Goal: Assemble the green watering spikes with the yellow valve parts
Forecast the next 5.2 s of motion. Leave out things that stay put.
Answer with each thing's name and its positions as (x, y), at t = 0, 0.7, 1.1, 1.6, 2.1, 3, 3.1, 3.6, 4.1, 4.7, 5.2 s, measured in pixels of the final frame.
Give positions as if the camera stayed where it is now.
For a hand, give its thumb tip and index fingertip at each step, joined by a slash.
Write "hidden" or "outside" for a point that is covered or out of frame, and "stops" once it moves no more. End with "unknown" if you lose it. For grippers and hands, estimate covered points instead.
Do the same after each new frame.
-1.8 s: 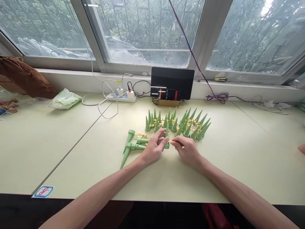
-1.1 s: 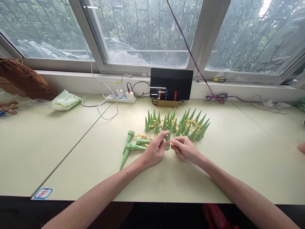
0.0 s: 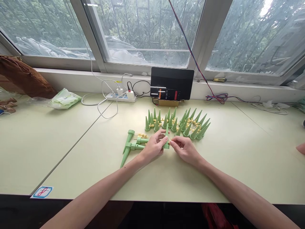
green watering spike: (167, 138) (164, 140) (163, 145) (165, 145) (165, 145) (165, 145) (165, 145) (165, 145) (165, 145) (164, 144) (165, 142)
yellow valve part: hidden hidden hidden hidden (144, 135) (147, 133) (149, 131) (168, 136) (169, 138) (174, 134) (174, 134)
left hand: (170, 136)/(171, 134) (166, 140)/(166, 131) (163, 138)/(164, 134) (157, 137)/(156, 138) (144, 129)/(145, 132) (147, 131)/(146, 135) (149, 130)/(148, 133) (168, 136)/(168, 137) (170, 138)/(168, 141) (170, 143)/(165, 146) (171, 147)/(169, 145)
right hand: (170, 141)/(172, 148) (168, 145)/(171, 152) (168, 146)/(169, 149) (171, 139)/(171, 142) (172, 138)/(181, 146) (170, 141)/(169, 143) (171, 140)/(170, 143) (170, 141)/(170, 138) (169, 141)/(169, 141) (175, 136)/(174, 136) (175, 136)/(174, 136)

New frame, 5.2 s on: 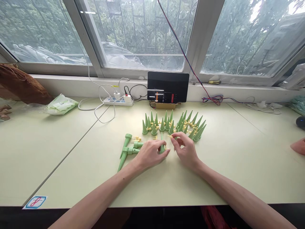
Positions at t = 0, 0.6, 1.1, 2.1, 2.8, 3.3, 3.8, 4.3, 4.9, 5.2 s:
green watering spike: (162, 145) (160, 136) stops
left hand: (169, 150)/(167, 148) (165, 142)/(165, 134) (165, 143)/(166, 135) (166, 144)/(169, 136) stops
right hand: (172, 139)/(171, 138) (175, 137)/(174, 138) (173, 139)/(171, 139) (170, 141)/(169, 140) (170, 140)/(169, 141) (170, 140)/(169, 141) (171, 139)/(172, 146) (171, 139)/(174, 148) (169, 142)/(169, 141) (169, 141)/(169, 142)

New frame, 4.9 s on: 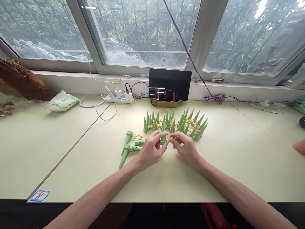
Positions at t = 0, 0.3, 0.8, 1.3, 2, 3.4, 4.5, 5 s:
right hand: (170, 139)/(170, 139) (171, 139)/(170, 140) (172, 138)/(174, 145) (172, 137)/(175, 146) (172, 138)/(173, 145) (171, 140)/(171, 138) (171, 139)/(172, 143) (171, 138)/(172, 144)

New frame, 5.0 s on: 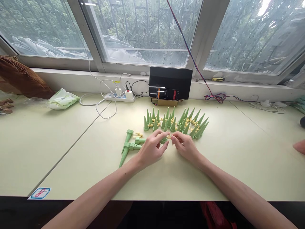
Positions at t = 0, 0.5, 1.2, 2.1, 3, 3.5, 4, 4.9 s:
green watering spike: (165, 132) (165, 132) (164, 131) (165, 133) (166, 134) (167, 133) (167, 133) (162, 123)
left hand: (168, 142)/(171, 135) (168, 142)/(171, 135) (167, 141)/(171, 134) (168, 143)/(172, 135) (169, 144)/(174, 136) (169, 144)/(174, 136) (166, 140)/(172, 135) (160, 130)/(162, 123)
right hand: (171, 137)/(172, 142) (172, 137)/(173, 143) (170, 138)/(170, 139) (172, 137)/(174, 146) (173, 136)/(177, 147) (172, 135)/(178, 146) (171, 132)/(174, 143) (167, 137)/(170, 147)

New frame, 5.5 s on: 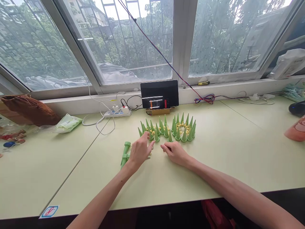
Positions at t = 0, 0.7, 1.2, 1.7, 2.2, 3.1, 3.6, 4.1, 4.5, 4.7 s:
green watering spike: (136, 151) (136, 151) (136, 151) (143, 151) (146, 138) (147, 138) (151, 139) stops
yellow valve part: hidden hidden (157, 149) (158, 150) (159, 152) (162, 141) (161, 143) stops
left hand: (153, 142)/(151, 138) (156, 150)/(156, 152) (139, 145)/(140, 147) (142, 151)/(143, 153) (149, 141)/(148, 141) (155, 140)/(157, 138) (157, 142)/(160, 141) (158, 144)/(160, 143) stops
right hand: (162, 145)/(168, 154) (162, 147)/(166, 153) (163, 149)/(155, 146) (163, 150)/(155, 151) (163, 150)/(162, 155) (166, 143)/(164, 145) (165, 145)/(163, 147) (166, 145)/(163, 147) (165, 145)/(162, 144) (164, 146)/(161, 144)

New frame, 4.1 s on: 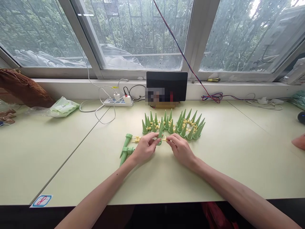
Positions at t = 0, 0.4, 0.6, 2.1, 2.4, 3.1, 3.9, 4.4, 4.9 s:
green watering spike: (161, 134) (160, 135) (160, 135) (163, 136) (164, 134) (165, 141) (156, 142) (159, 144) (161, 144)
yellow valve part: (165, 139) (165, 138) (166, 140) (166, 142) (166, 141) (169, 144) (167, 142) (167, 145) (167, 146)
right hand: (169, 141)/(166, 143) (168, 141)/(165, 139) (167, 141)/(164, 139) (165, 147)/(164, 142) (166, 144)/(164, 142) (168, 141)/(172, 150) (168, 142)/(165, 140) (168, 144)/(166, 147) (168, 143)/(170, 150)

